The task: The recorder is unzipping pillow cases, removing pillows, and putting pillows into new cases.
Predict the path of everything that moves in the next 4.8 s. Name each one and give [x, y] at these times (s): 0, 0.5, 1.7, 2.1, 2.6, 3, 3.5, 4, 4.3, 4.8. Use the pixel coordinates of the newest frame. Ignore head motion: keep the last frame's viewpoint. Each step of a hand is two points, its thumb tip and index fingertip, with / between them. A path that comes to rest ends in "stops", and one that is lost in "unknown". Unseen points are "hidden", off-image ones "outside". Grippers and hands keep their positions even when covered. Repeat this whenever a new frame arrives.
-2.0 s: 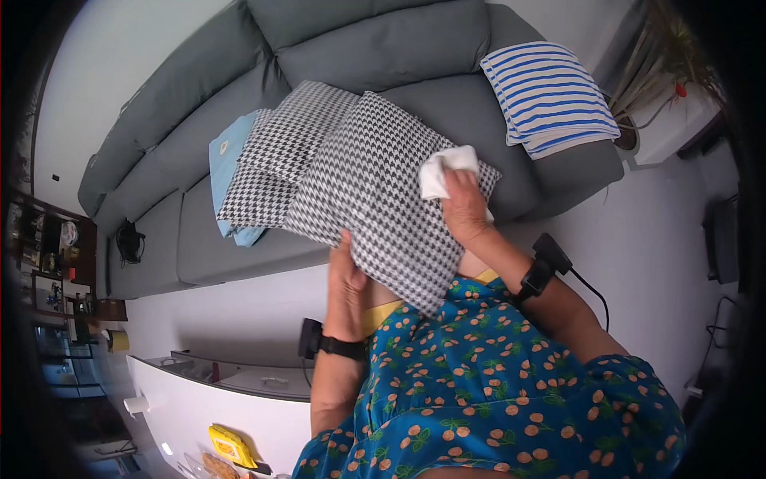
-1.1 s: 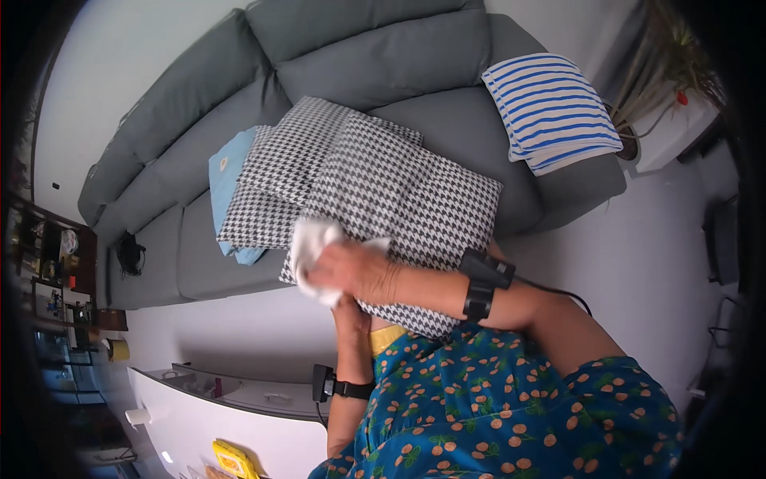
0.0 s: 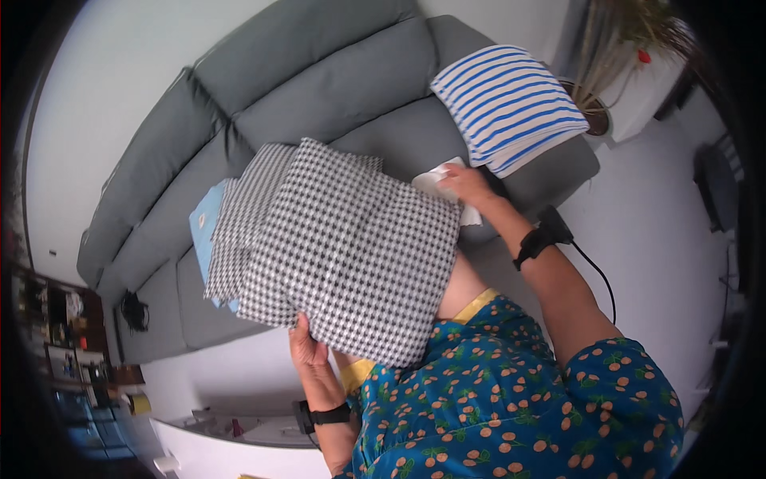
houndstooth pillow with zippered case: [351, 251] [380, 264] [388, 266] [376, 264] [366, 242] [381, 224] [376, 273] [375, 283] [378, 281] [373, 277]
left hand: [303, 314]/[306, 297] [299, 296]/[324, 285] [335, 317]/[332, 303] [304, 298]/[305, 284] [312, 287]/[325, 262] [298, 275]/[292, 245] [298, 284]/[295, 275] [356, 295]/[335, 269] [363, 299]/[333, 278] [367, 308]/[331, 287]
right hand: [441, 190]/[441, 174] [434, 238]/[427, 220] [450, 230]/[441, 223] [444, 230]/[445, 208] [429, 249]/[411, 221] [484, 190]/[456, 146] [424, 220]/[422, 194] [388, 281]/[377, 243] [405, 277]/[398, 231] [386, 286]/[392, 266]

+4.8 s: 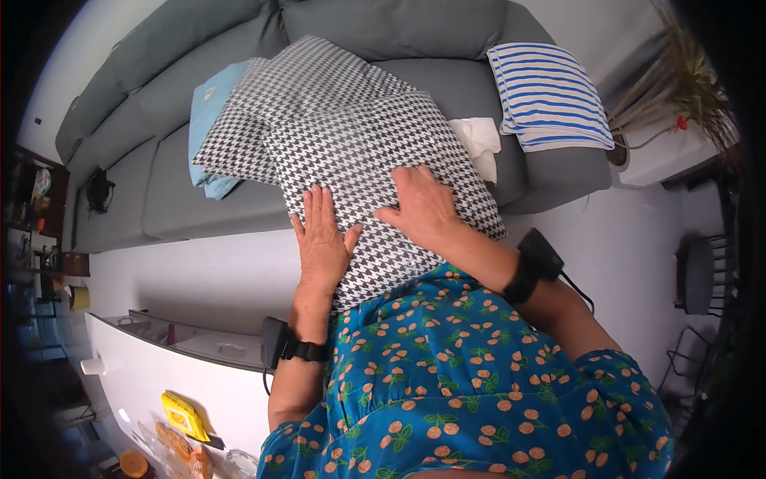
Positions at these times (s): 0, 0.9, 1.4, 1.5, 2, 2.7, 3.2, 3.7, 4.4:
houndstooth pillow with zippered case: [377, 194] [376, 197] [379, 198] [378, 197] [381, 192] [382, 190] [384, 187] [388, 197] [377, 173]
left hand: [356, 227]/[325, 191] [353, 219]/[327, 190] [349, 213]/[363, 190] [345, 211]/[361, 187] [377, 246]/[388, 244] [412, 272]/[410, 250] [407, 251]/[406, 246] [372, 192]/[372, 187] [271, 128]/[267, 132]
right hand: [389, 207]/[402, 188] [406, 173]/[401, 174] [416, 204]/[418, 209] [415, 216]/[417, 222] [408, 243]/[415, 238] [425, 235]/[425, 238] [424, 237]/[426, 241] [423, 240]/[425, 239] [470, 149]/[467, 145]

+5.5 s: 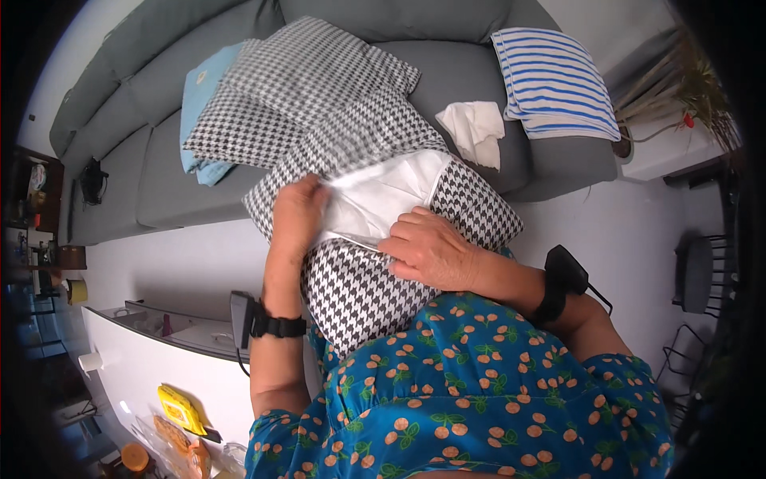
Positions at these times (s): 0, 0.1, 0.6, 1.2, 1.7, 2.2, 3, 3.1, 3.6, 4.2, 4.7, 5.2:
houndstooth pillow with zippered case: [377, 216] [377, 223] [378, 220] [379, 220] [382, 221] [381, 217] [371, 224] stops
left hand: [325, 193]/[323, 186] [312, 189]/[311, 187] [312, 189]/[311, 189] [321, 192]/[315, 195] [326, 194]/[319, 194] [334, 196]/[323, 214] [294, 193]/[288, 191] [300, 209]/[290, 205] [298, 237]/[297, 236] [313, 246]/[313, 237] [317, 242]/[310, 241] [294, 251]/[292, 256]
right hand: [394, 266]/[396, 255] [403, 273]/[401, 261] [404, 232]/[405, 206] [395, 188]/[397, 187] [391, 202]/[399, 195] [395, 201]/[404, 198] [341, 236]/[329, 228] [335, 237]/[321, 225] [339, 239]/[324, 226] [340, 233]/[334, 230] [336, 234]/[332, 234] [333, 242]/[326, 233]

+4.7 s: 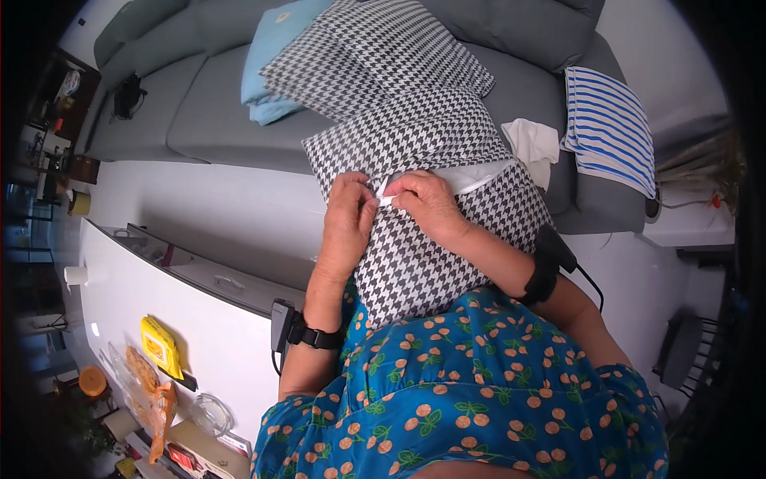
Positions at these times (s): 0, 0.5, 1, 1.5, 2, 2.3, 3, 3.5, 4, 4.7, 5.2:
houndstooth pillow with zippered case: [425, 200] [426, 198] [432, 196] [435, 194] [435, 200] [436, 199] [451, 186] [447, 173] [452, 186] [468, 183] [446, 126]
left hand: [373, 201]/[368, 198] [347, 203]/[342, 208] [341, 206]/[346, 209] [347, 208]/[350, 190] [364, 181]/[371, 163] [421, 147]/[436, 133] [416, 67]/[421, 57] [472, 114]/[485, 110] [497, 139]/[501, 136] [418, 161]/[406, 124] [418, 216]/[400, 176]
right hand: [395, 199]/[390, 197] [390, 205]/[387, 195] [354, 213]/[356, 210] [361, 214]/[362, 209] [442, 198]/[444, 191] [476, 184]/[487, 162] [466, 172]/[470, 170] [422, 134]/[416, 123] [444, 160]/[437, 145] [454, 110]/[443, 94] [453, 59]/[436, 51]

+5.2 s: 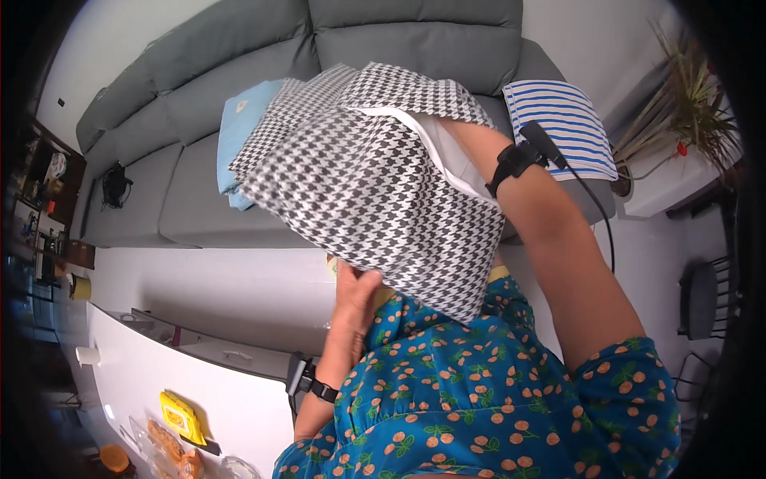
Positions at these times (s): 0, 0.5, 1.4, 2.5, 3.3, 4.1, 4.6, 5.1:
houndstooth pillow with zippered case: [389, 186] [406, 222] [402, 267] [407, 246] [414, 253] [416, 251] [413, 254] [421, 248]
left hand: [379, 272]/[362, 238] [291, 209]/[293, 194] [286, 226]/[308, 230] [316, 269]/[314, 284] [334, 289]/[339, 309] [334, 289]/[341, 309] [331, 291]/[339, 310] [326, 268]/[331, 289]
right hand: [382, 123]/[369, 118] [408, 188]/[403, 167] [330, 302]/[299, 277] unknown

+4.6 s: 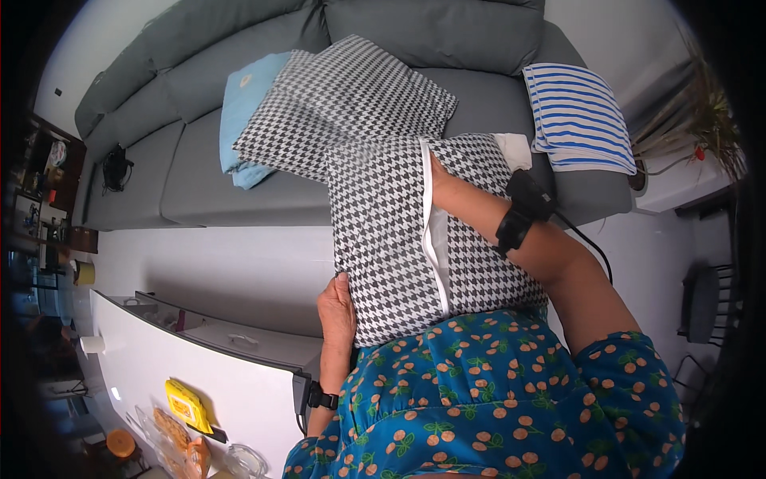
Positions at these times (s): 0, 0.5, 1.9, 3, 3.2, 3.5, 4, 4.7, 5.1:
houndstooth pillow with zippered case: [429, 236] [439, 232] [445, 227] [430, 242] [435, 242] [425, 239] [427, 239] [439, 236] [443, 236]
left hand: [342, 270]/[349, 290] [338, 247]/[343, 268] [347, 255]/[353, 219] [345, 246]/[345, 243] [337, 236]/[345, 234] [341, 228]/[348, 233] [322, 232]/[318, 228] [415, 238]/[414, 232] [467, 223]/[468, 218]
right hand: [385, 174]/[380, 150] [404, 199]/[383, 181] [369, 204]/[363, 201] [362, 226]/[355, 235] [356, 225]/[352, 232] [399, 247]/[385, 224] [477, 229]/[470, 211] [500, 226]/[499, 221] [508, 231]/[508, 226]

